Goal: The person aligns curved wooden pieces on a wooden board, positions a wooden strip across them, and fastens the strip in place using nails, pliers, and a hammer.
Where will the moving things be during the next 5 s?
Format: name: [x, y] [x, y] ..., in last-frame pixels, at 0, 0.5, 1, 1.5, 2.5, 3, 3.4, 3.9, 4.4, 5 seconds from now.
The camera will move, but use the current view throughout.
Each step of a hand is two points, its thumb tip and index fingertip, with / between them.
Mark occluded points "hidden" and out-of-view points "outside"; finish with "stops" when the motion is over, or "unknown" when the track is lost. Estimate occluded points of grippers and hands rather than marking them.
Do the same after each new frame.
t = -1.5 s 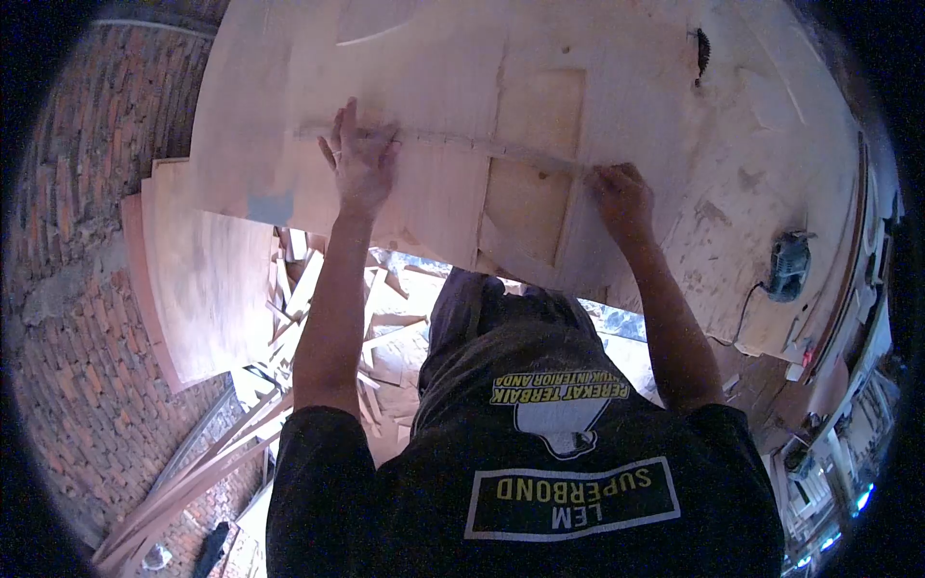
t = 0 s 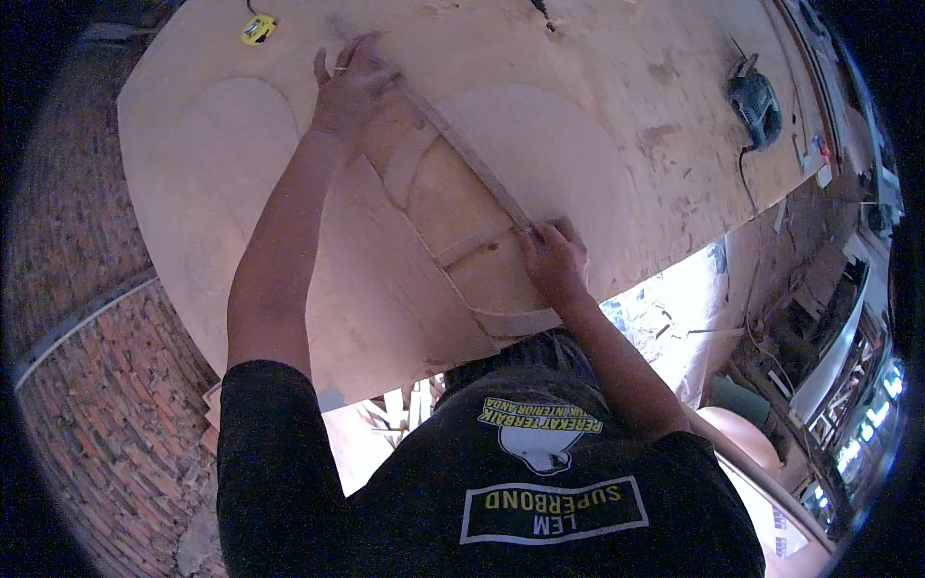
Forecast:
long thin wooden strip: [431, 116] [430, 116] [426, 125] [421, 248] [433, 281] [430, 282] [446, 274] [450, 269] [447, 276] [442, 284]
left hand: [392, 86]/[395, 73] [391, 88]/[398, 72] [382, 98]/[389, 83] [375, 279]/[367, 265] [526, 230]/[513, 215] [524, 225]/[512, 215] [526, 227]/[507, 215] [527, 228]/[510, 212] [541, 301]/[534, 295] [518, 280]/[500, 260]
right hand: [526, 233]/[536, 225] [528, 235]/[533, 226] [528, 234]/[536, 228] [559, 189]/[550, 179] [545, 200]/[541, 188] [541, 201]/[538, 193] [543, 206]/[536, 205] [609, 229]/[605, 209] [710, 308]/[716, 304] [573, 217]/[566, 197]

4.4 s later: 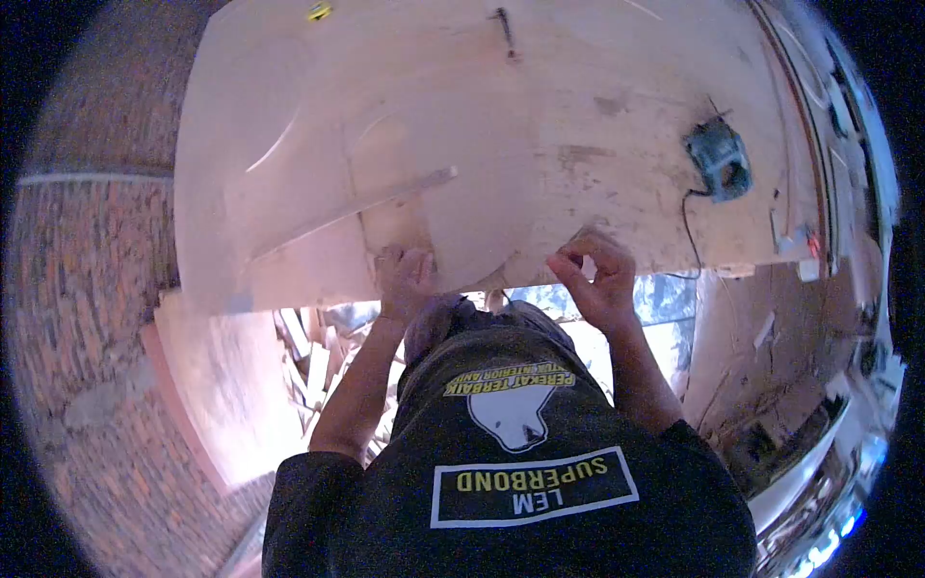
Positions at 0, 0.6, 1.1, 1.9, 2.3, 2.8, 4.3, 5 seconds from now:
left hand: [427, 263]/[422, 254] [404, 225]/[392, 200] [362, 221]/[354, 200] [508, 305]/[502, 306] [641, 342]/[645, 346] [710, 300]/[710, 301] [625, 389]/[614, 387] [436, 283]/[415, 270]
right hand: [552, 260]/[561, 260] [464, 186]/[462, 168] [499, 264]/[499, 255] [589, 373]/[592, 373] [665, 389]/[662, 392] [724, 362]/[723, 367] [848, 251]/[846, 257] [658, 255]/[660, 253]

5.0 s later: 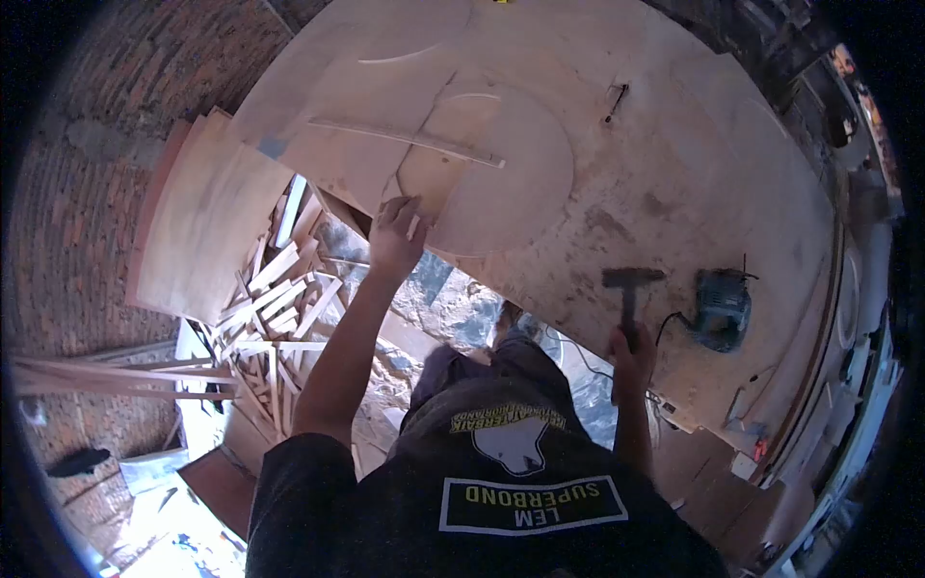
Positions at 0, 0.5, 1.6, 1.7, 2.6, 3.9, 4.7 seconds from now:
long thin wooden strip: [408, 137] [409, 136] [396, 199] [395, 202] [399, 205] [391, 145] [419, 137]
hammer with dark handle: [629, 311] [554, 202] [485, 161] [482, 160] [475, 157] [605, 288] [461, 393]
left hand: [426, 220]/[418, 198] [448, 155]/[458, 141] [430, 181]/[431, 160] [431, 181]/[433, 159] [432, 184]/[435, 162] [439, 139]/[448, 129] [441, 145]/[451, 141]
right hand: [617, 332]/[620, 333] [545, 223]/[552, 229] [490, 180]/[494, 161] [487, 180]/[487, 157] [482, 176]/[477, 152] [589, 290]/[602, 293] [444, 386]/[457, 395]

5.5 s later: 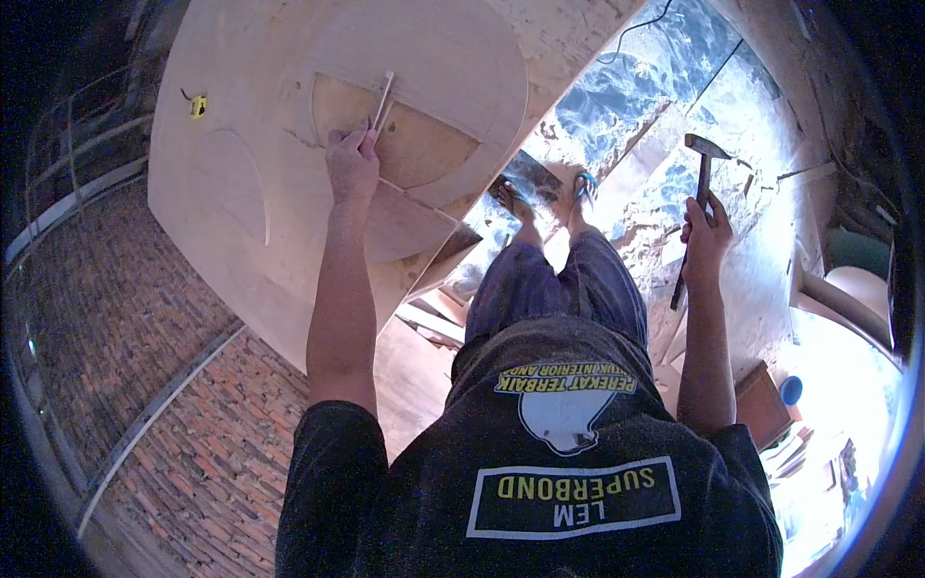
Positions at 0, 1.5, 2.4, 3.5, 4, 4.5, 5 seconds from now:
long thin wooden strip: [357, 166] [360, 152] [342, 188] [338, 207] [337, 203] [319, 205] [316, 174]
hammer with dark handle: [702, 188] [697, 233] [430, 103] [391, 102] [415, 78] [527, 20] outside
left hand: [371, 133]/[364, 120] [387, 110]/[373, 107] [349, 197]/[327, 188] [340, 221]/[327, 215] [337, 219]/[327, 215] [318, 215]/[308, 210] [307, 195]/[299, 185]
right hand: [690, 201]/[699, 192] [685, 238]/[692, 233] [473, 117]/[445, 95] [429, 108]/[400, 88] [442, 93]/[427, 63] [522, 36]/[538, 13] outside

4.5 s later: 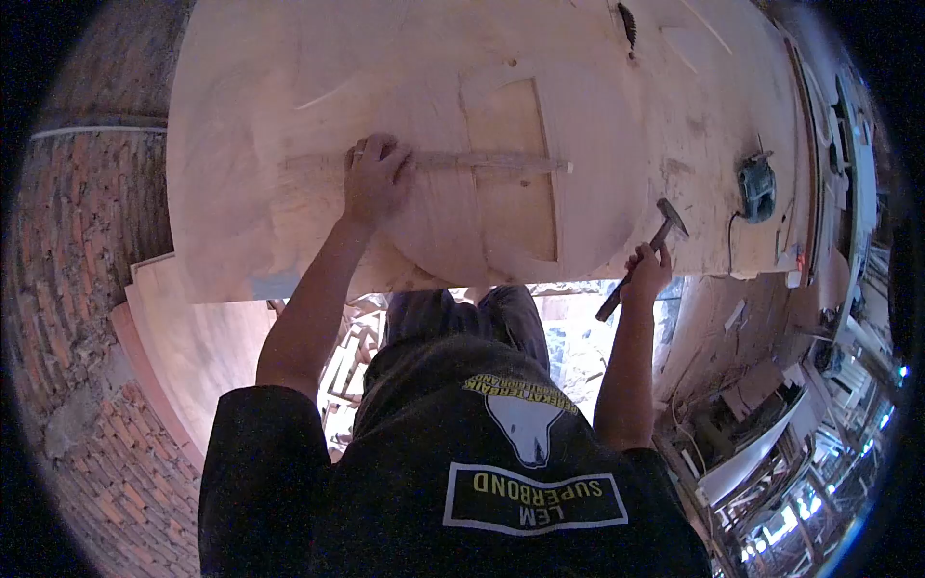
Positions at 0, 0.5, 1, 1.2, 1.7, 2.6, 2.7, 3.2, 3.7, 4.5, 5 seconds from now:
long thin wooden strip: [422, 160] [439, 134] [423, 132] [428, 140] [423, 126] [440, 111] [441, 112] [443, 111] [438, 122] [475, 130] [475, 130]
hammer with dark handle: [655, 243] [669, 209] [662, 196] stops
left hand: [410, 165]/[407, 151] [412, 133]/[418, 119] [358, 83]/[328, 58] [344, 77]/[330, 46] [408, 132]/[391, 76] [418, 165]/[394, 96] unknown
right hand: [643, 244]/[656, 239] [658, 218]/[671, 206] [651, 205]/[664, 196] [658, 215]/[671, 209] [538, 160]/[548, 138] [489, 136]/[502, 128] [488, 136]/[501, 128] [488, 136]/[502, 128] [483, 143]/[500, 132] [691, 247]/[690, 245] [687, 201]/[689, 198]

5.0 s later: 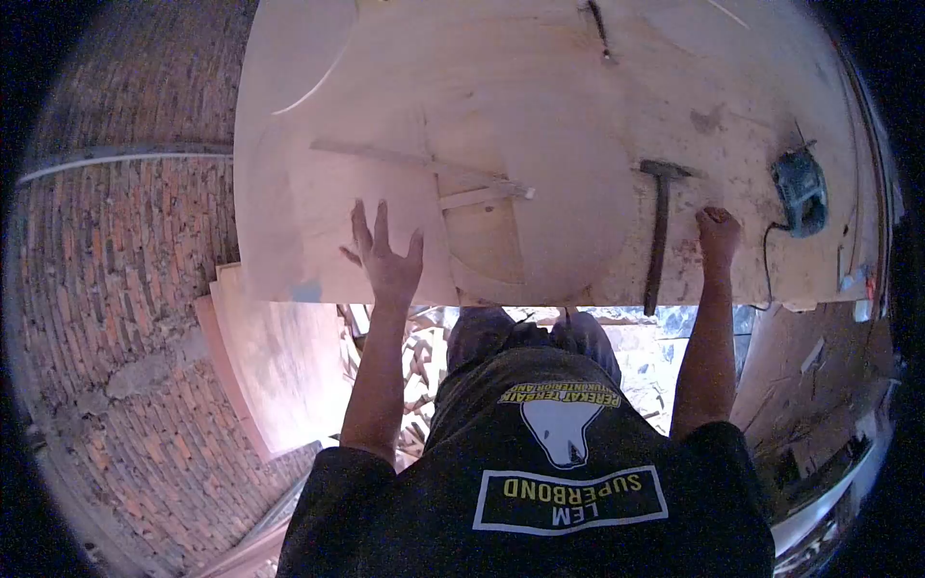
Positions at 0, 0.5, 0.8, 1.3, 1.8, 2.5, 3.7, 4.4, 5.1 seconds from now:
long thin wooden strip: [423, 163] [393, 161] [391, 165] [391, 165] [394, 166] [407, 164] [393, 167] [400, 164] [404, 163]
hammer with dark handle: [661, 217] [661, 217] [661, 217] [661, 217] [661, 217] [656, 206] [441, 203] [555, 240] [615, 251]
left hand: [418, 235]/[381, 200] [413, 179]/[406, 156] [404, 175]/[400, 160] [403, 175]/[402, 160] [405, 176]/[402, 157] [413, 175]/[411, 159] stops
right hand: [699, 213]/[705, 210] [463, 175]/[471, 172] [426, 167]/[436, 166] [425, 169]/[432, 166] [425, 175]/[427, 163] [648, 223]/[663, 233] [442, 227]/[447, 200] [538, 248]/[559, 243] [603, 254]/[621, 253]

